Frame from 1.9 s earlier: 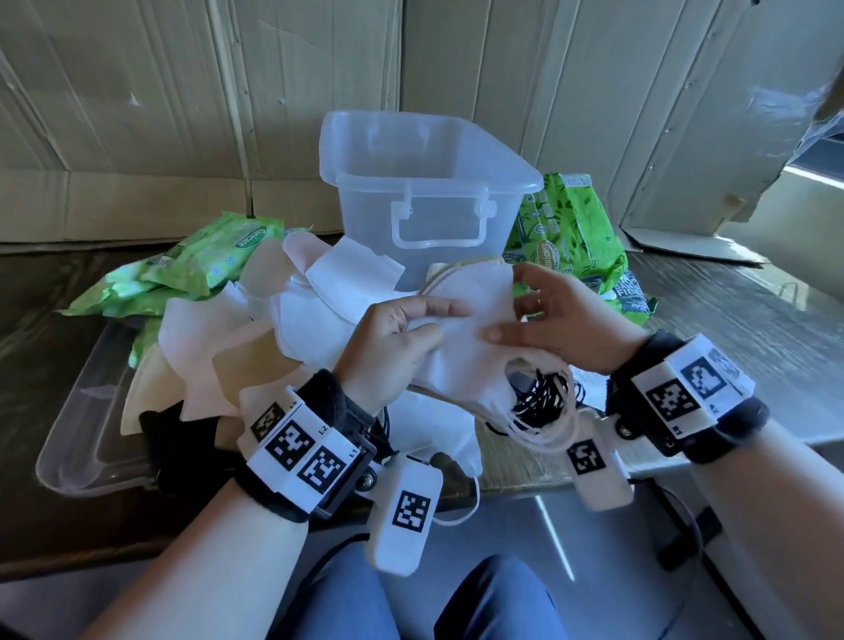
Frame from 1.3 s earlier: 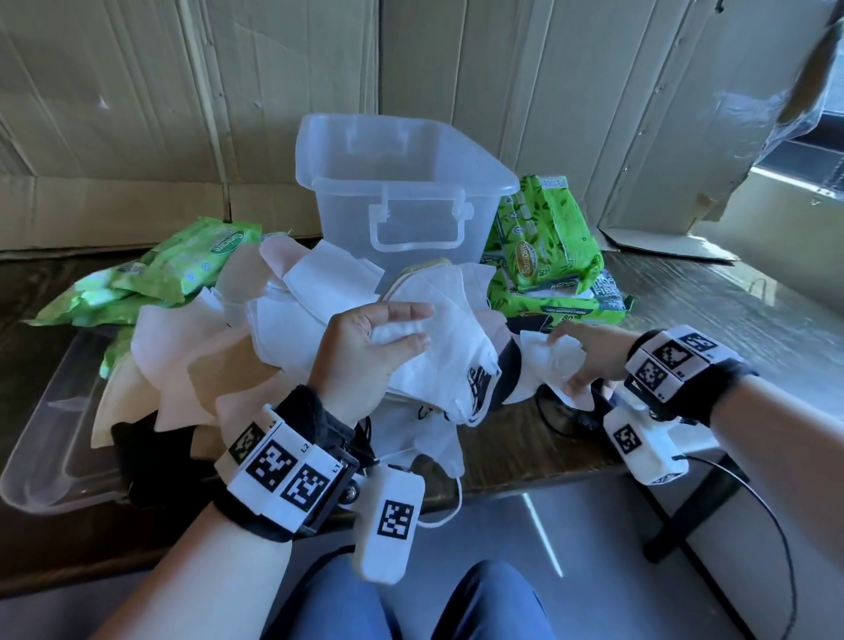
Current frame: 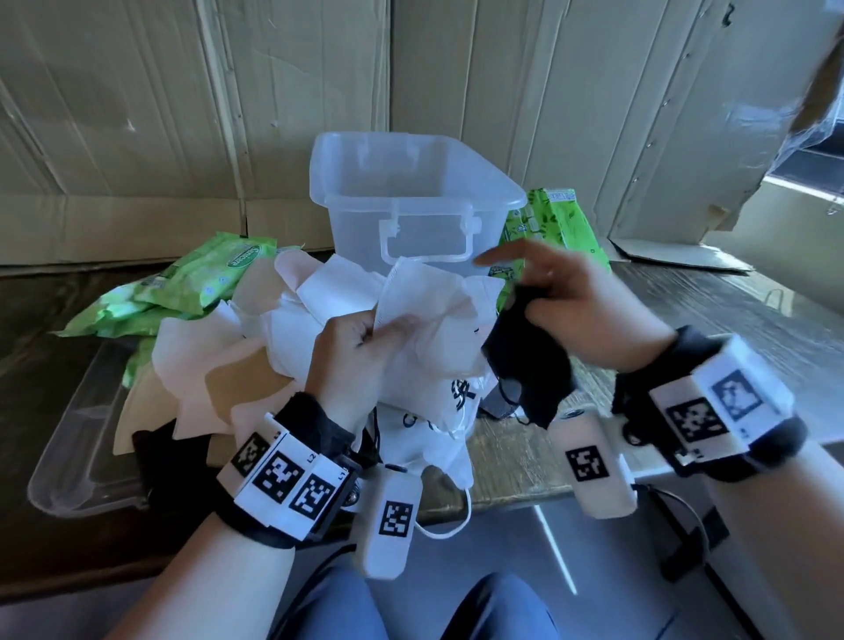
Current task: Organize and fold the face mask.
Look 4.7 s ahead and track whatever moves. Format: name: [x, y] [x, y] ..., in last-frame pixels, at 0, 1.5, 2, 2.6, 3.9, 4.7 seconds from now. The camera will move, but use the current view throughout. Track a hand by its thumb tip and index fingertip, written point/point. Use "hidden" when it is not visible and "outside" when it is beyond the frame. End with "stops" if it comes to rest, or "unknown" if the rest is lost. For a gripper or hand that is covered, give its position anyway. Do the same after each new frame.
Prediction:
stack of folded face masks: [429, 363] [447, 365] [448, 376] [441, 363] [455, 359] [456, 335]
pale pink-white face mask: [433, 330] [431, 299] [425, 306] [418, 314] [459, 363] [458, 335]
black face mask: [530, 356] [466, 358] [457, 357] [446, 367] hidden hidden
left hand: [424, 309]/[407, 353] [449, 356]/[458, 338] [448, 357]/[451, 343] [434, 352]/[431, 295] [441, 340]/[460, 319] [425, 312]/[359, 271]
right hand: [533, 308]/[477, 266] [440, 318]/[461, 301] [435, 313]/[439, 260] [431, 348]/[458, 331] [452, 308]/[487, 295] [462, 308]/[493, 248]

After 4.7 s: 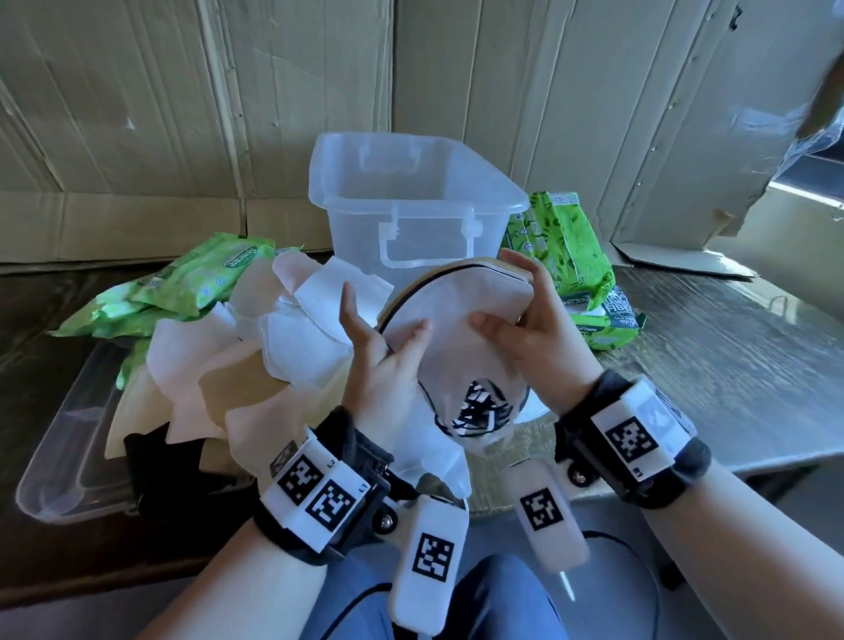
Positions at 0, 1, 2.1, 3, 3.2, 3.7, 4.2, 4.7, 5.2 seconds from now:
stack of folded face masks: [455, 340] [434, 366] [424, 359] [438, 370] [437, 374] [430, 378] [424, 365] [429, 330] [422, 329]
pale pink-white face mask: [458, 340] [434, 366] hidden hidden hidden hidden hidden hidden hidden
black face mask: hidden [521, 369] [421, 320] [421, 299] [421, 294] [419, 301] hidden hidden hidden
white face mask: hidden [531, 387] [462, 326] [446, 341] [456, 358] [463, 367] [451, 366] [430, 330] [425, 329]
left hand: [424, 317]/[358, 274] [424, 361]/[428, 340] [440, 343]/[439, 323] [435, 348]/[438, 334] [440, 350]/[445, 335] [443, 358]/[436, 326] [434, 349]/[420, 306] [392, 288]/[433, 307] [417, 326]/[406, 253]
right hand: [461, 314]/[494, 253] [507, 396]/[532, 378] [443, 346]/[443, 323] [443, 325]/[428, 274] [439, 321]/[458, 301] [435, 328]/[426, 282] [431, 341]/[448, 324] [435, 312]/[448, 276] [422, 315]/[433, 289]

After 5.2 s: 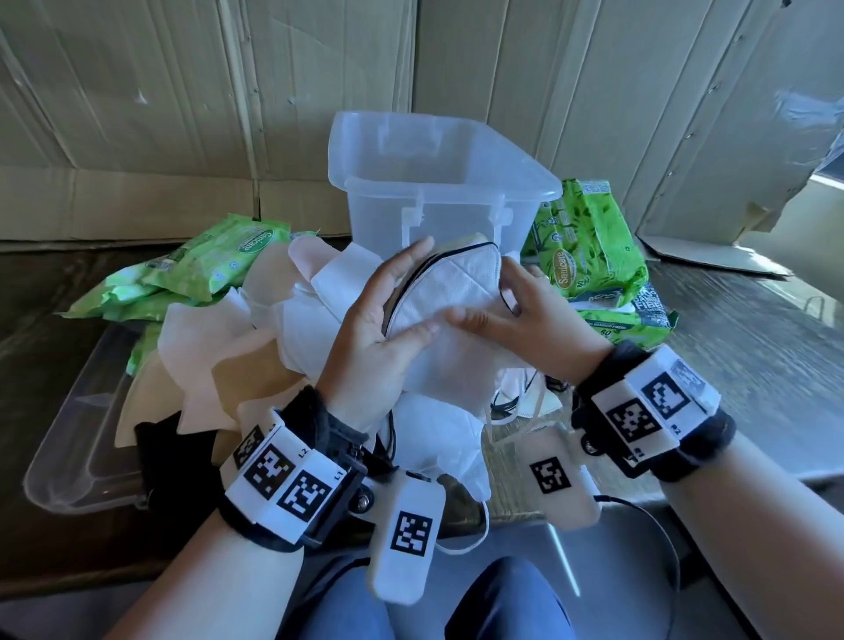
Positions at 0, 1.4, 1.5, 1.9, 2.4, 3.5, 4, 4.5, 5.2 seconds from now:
stack of folded face masks: [448, 323] [411, 316] [407, 323] [416, 332] [436, 333] [450, 356] [447, 366] [445, 361] [443, 345]
white face mask: [451, 323] [414, 319] [411, 326] [418, 334] [439, 333] hidden hidden hidden hidden
pink face mask: hidden [512, 346] [512, 346] [515, 341] [529, 272] [407, 280] [410, 282] [411, 261] [407, 276]
cream face mask: hidden [531, 403] [531, 403] [529, 400] [568, 343] [456, 353] [454, 359] [437, 381] [446, 348]
black face mask: hidden [562, 364] [562, 364] [556, 380] [590, 275] [509, 264] [464, 279] [470, 323] [457, 308]
left hand: [443, 320]/[436, 241] [403, 318]/[407, 295] [404, 321]/[410, 298] [399, 316]/[412, 297] [443, 325]/[450, 289] [435, 331]/[420, 306] [430, 317]/[446, 311] [440, 328]/[439, 300] [387, 276]/[440, 295]
right hand: [450, 309]/[459, 280] [521, 320]/[528, 303] [537, 338]/[556, 311] [512, 367]/[552, 365] [558, 275]/[577, 282] [540, 262]/[554, 250] [519, 292]/[492, 270] [452, 333]/[458, 285] [489, 324]/[471, 313]

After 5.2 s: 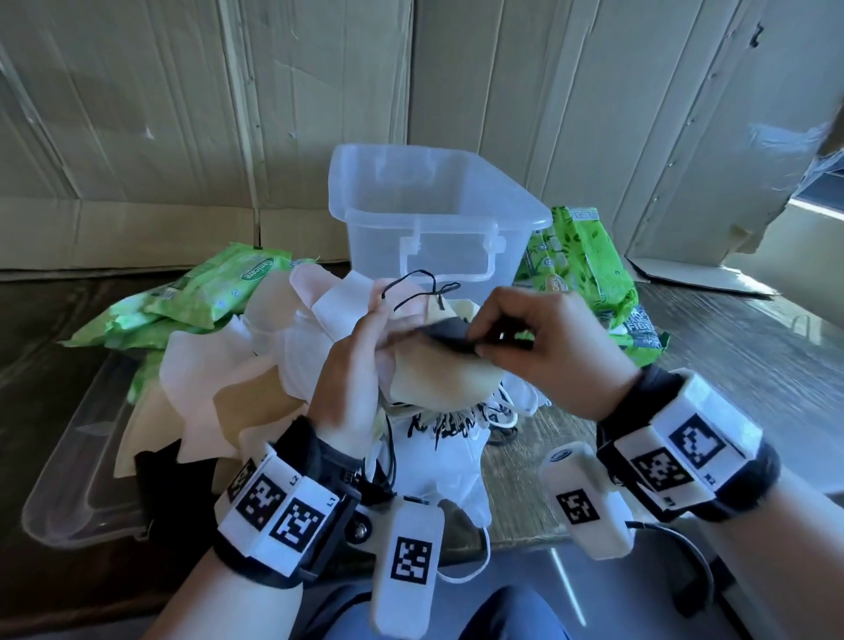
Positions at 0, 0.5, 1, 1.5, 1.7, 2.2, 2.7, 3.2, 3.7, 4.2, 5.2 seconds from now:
stack of folded face masks: [442, 369] [436, 372] [429, 377] [425, 379] [430, 368] [440, 389] [456, 402] [446, 399] [477, 400] [490, 405] [474, 419]
pink face mask: [406, 303] [409, 297] [410, 300] [410, 304] [409, 300] [427, 342] [459, 346] [443, 303] [473, 298] [488, 291] [466, 319]
cream face mask: [444, 373] [439, 378] [429, 386] [422, 392] [427, 384] [485, 316] [514, 369] [457, 373] [510, 384] [508, 390] [451, 363]
black face mask: [455, 335] [486, 352] [461, 347] [448, 348] [446, 343] [532, 364] [556, 411] [502, 376] [569, 356] [560, 361] [512, 402]
left hand: [386, 303]/[438, 321] [431, 348]/[430, 308] [408, 332]/[414, 301] [406, 335]/[396, 288] [409, 330]/[392, 290] [407, 331]/[400, 298] [465, 324]/[480, 337] [455, 364]/[463, 336] [473, 324]/[500, 336] [488, 340]/[498, 333] [493, 389]/[483, 306]
right hand: [486, 349]/[468, 339] [463, 386]/[441, 337] [451, 400]/[441, 371] [441, 389]/[441, 384] [435, 424]/[431, 389] [493, 309]/[528, 326] [478, 323]/[505, 342] [485, 373]/[469, 298] [535, 324]/[536, 280] [543, 363]/[544, 321] [481, 375]/[483, 312]

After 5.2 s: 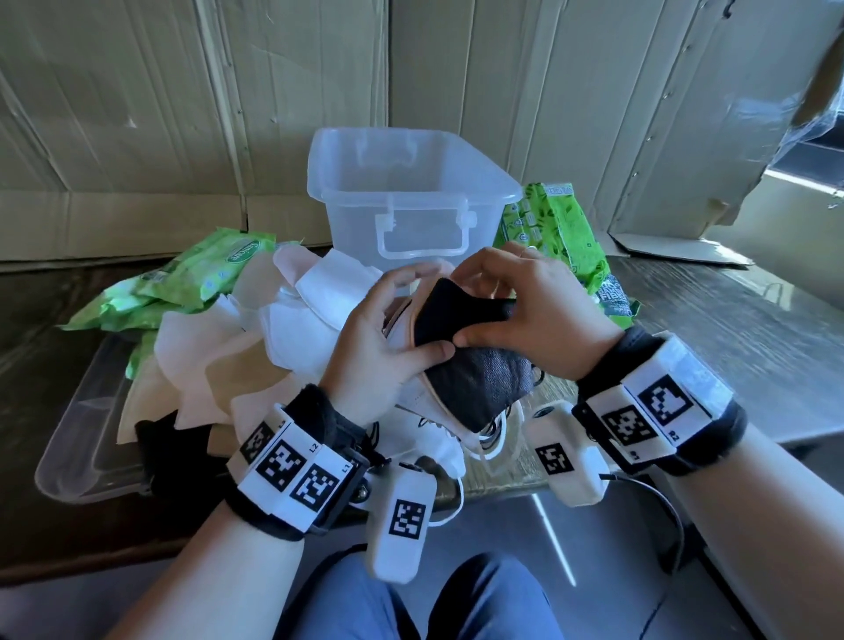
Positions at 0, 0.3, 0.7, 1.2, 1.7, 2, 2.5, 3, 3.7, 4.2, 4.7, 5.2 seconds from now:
stack of folded face masks: [442, 376] [438, 377] [426, 364] [434, 378] [429, 376] [424, 370] [405, 331] [390, 344] [390, 329] [414, 341] [423, 339] [412, 329]
pink face mask: [429, 284] [442, 280] [433, 322] [421, 280] hidden hidden hidden [395, 286] [385, 298] [417, 337] [424, 339] [414, 329]
cream face mask: [415, 323] [438, 315] [462, 259] [449, 332] [445, 333] [444, 331] [441, 250] hidden hidden hidden hidden hidden
left hand: [459, 349]/[447, 273] [453, 351]/[453, 300] [393, 262]/[437, 303] [425, 325]/[441, 318] [438, 341]/[429, 298] [439, 336]/[409, 253] [402, 308]/[381, 254] [355, 286]/[388, 284] [355, 294]/[370, 275] [384, 326]/[418, 260] [404, 315]/[428, 311] [383, 306]/[363, 215]
right hand: [449, 338]/[450, 280] [447, 349]/[464, 326] [476, 288]/[473, 272] [448, 293]/[451, 264] [437, 294]/[443, 249] [430, 314]/[453, 298] [453, 268]/[464, 258] [415, 334]/[395, 316] [471, 338]/[436, 332] [423, 298]/[447, 249] [433, 291]/[458, 293] [399, 309]/[405, 294]

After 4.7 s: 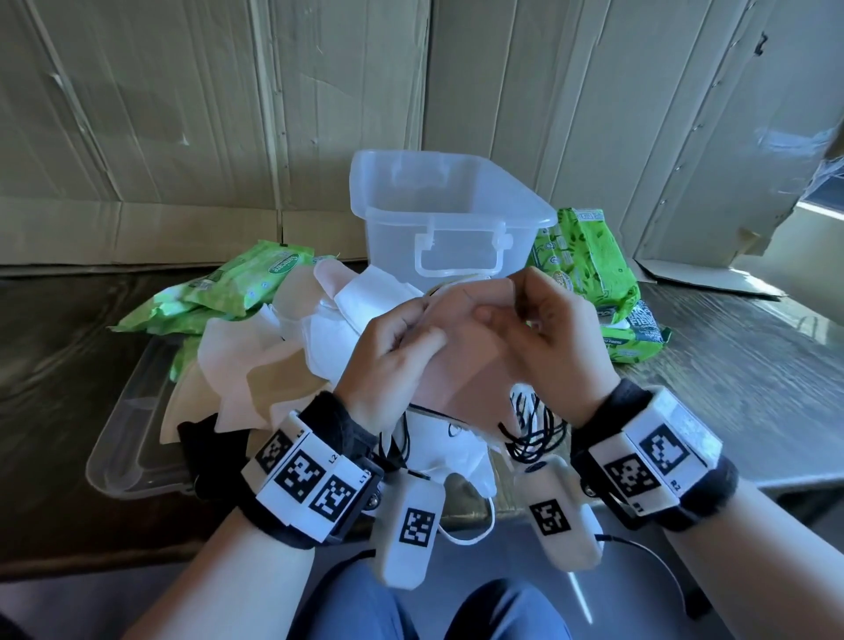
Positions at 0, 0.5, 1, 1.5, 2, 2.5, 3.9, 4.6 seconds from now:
stack of folded face masks: [464, 356] [455, 346] [432, 326] [413, 322] [351, 306] [314, 329] [468, 359] [480, 316]
pink face mask: [466, 356] [456, 346] [433, 326] [413, 318] [351, 303] [314, 327] hidden hidden
white face mask: [373, 297] hidden hidden hidden hidden hidden [482, 372] [485, 325]
left hand: [447, 332]/[471, 329] [427, 322]/[414, 236] [407, 319]/[320, 268] [399, 350]/[415, 316] [333, 319]/[334, 284] [281, 334]/[296, 303] [466, 361]/[470, 362] [438, 294]/[396, 265]
right hand: [477, 310]/[499, 313] [445, 326]/[447, 312] [433, 387]/[437, 303] [461, 326]/[451, 277] [460, 286]/[452, 280] [387, 306]/[341, 268] [485, 309]/[504, 305] [479, 309]/[505, 264]

